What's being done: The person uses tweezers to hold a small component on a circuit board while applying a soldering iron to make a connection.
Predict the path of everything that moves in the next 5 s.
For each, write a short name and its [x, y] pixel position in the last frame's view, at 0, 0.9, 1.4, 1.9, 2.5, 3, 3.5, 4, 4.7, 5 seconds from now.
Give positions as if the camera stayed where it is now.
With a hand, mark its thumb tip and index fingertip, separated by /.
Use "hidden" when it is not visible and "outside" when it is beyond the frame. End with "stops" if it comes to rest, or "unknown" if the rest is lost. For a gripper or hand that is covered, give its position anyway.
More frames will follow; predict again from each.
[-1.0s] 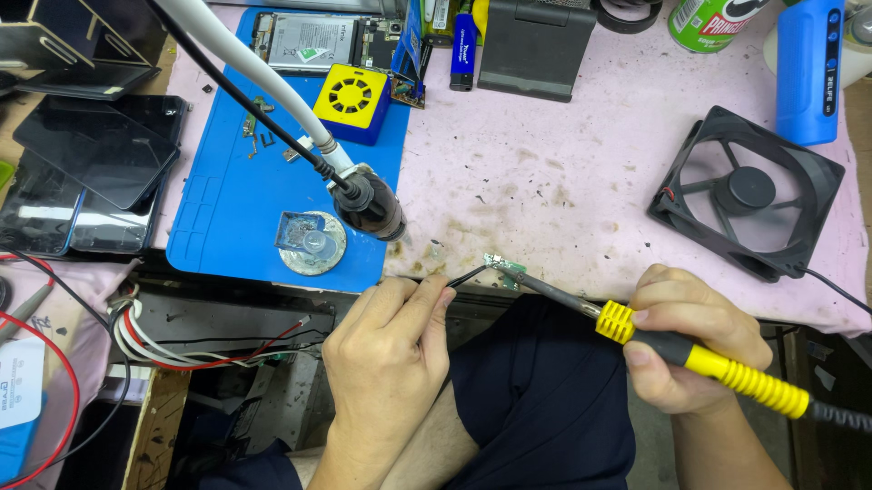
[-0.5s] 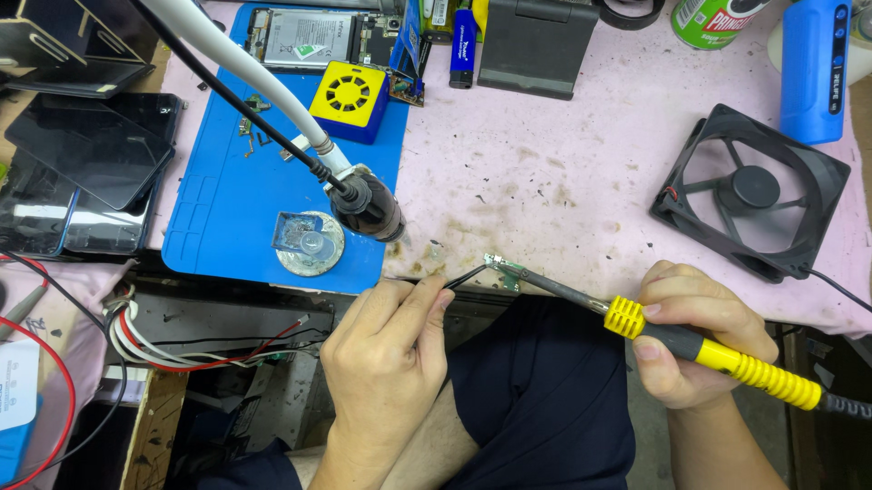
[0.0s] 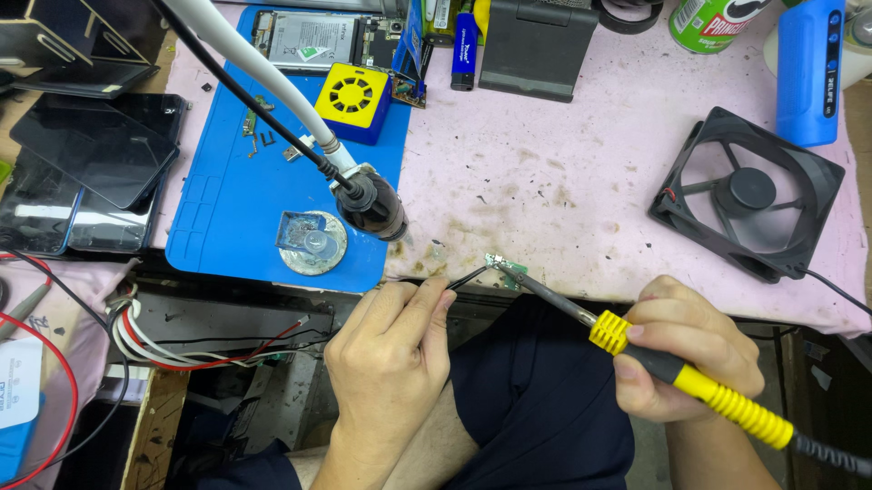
yellow and black soldering iron: [643, 354] [611, 389] [633, 366] [667, 330] [660, 330] [659, 330] [656, 330] [652, 335] [675, 334] [675, 334]
black tweezers: [452, 284] [454, 285] [454, 285] [451, 285] [443, 282] [444, 282] [443, 282] [443, 282] [441, 284] [459, 250]
left hand: [451, 294]/[441, 280] [452, 294]/[441, 280] [451, 294]/[441, 283] [448, 296]/[438, 282] [438, 290]/[429, 282] [438, 289]/[429, 281] [438, 289]/[429, 281] [438, 289]/[429, 281] [436, 293]/[426, 280] [470, 277]/[457, 236]
right hand: [619, 344]/[646, 319] [588, 364]/[608, 346] [606, 354]/[629, 326] [649, 329]/[664, 297] [641, 331]/[657, 299] [639, 326]/[658, 298] [637, 330]/[655, 299] [632, 330]/[652, 302] [653, 332]/[675, 301] [654, 332]/[672, 304]

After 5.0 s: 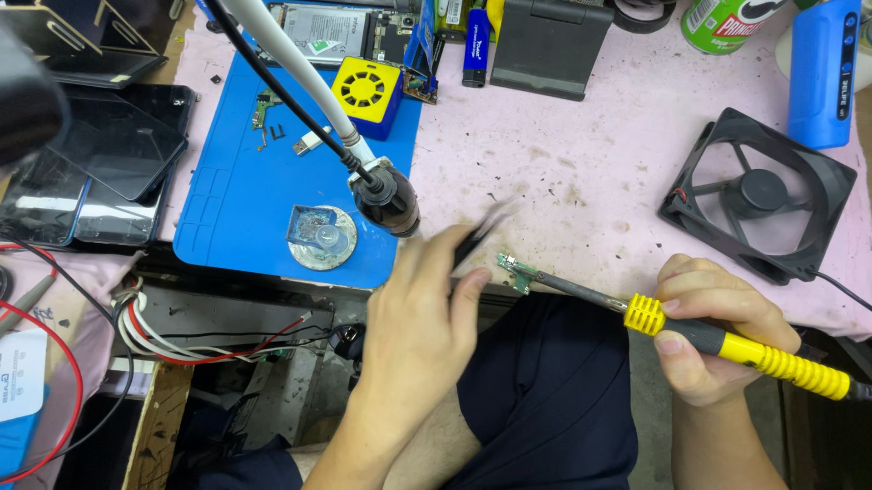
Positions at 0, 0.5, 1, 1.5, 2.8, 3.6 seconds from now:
yellow and black soldering iron: [684, 331] [687, 329] [669, 330] [665, 330] [661, 344] [667, 333]
black tweezers: [470, 245] [499, 279] [458, 278] [455, 285] stops
left hand: [480, 272]/[469, 230] [488, 277]/[497, 255] [448, 282]/[443, 270] [446, 291]/[441, 281] [451, 295]/[445, 287] [453, 298]/[445, 287]
right hand: [663, 329]/[681, 301] [666, 329]/[687, 301] [649, 331]/[666, 303] [644, 330]/[658, 301] [633, 335]/[652, 307] [638, 325]/[659, 290]

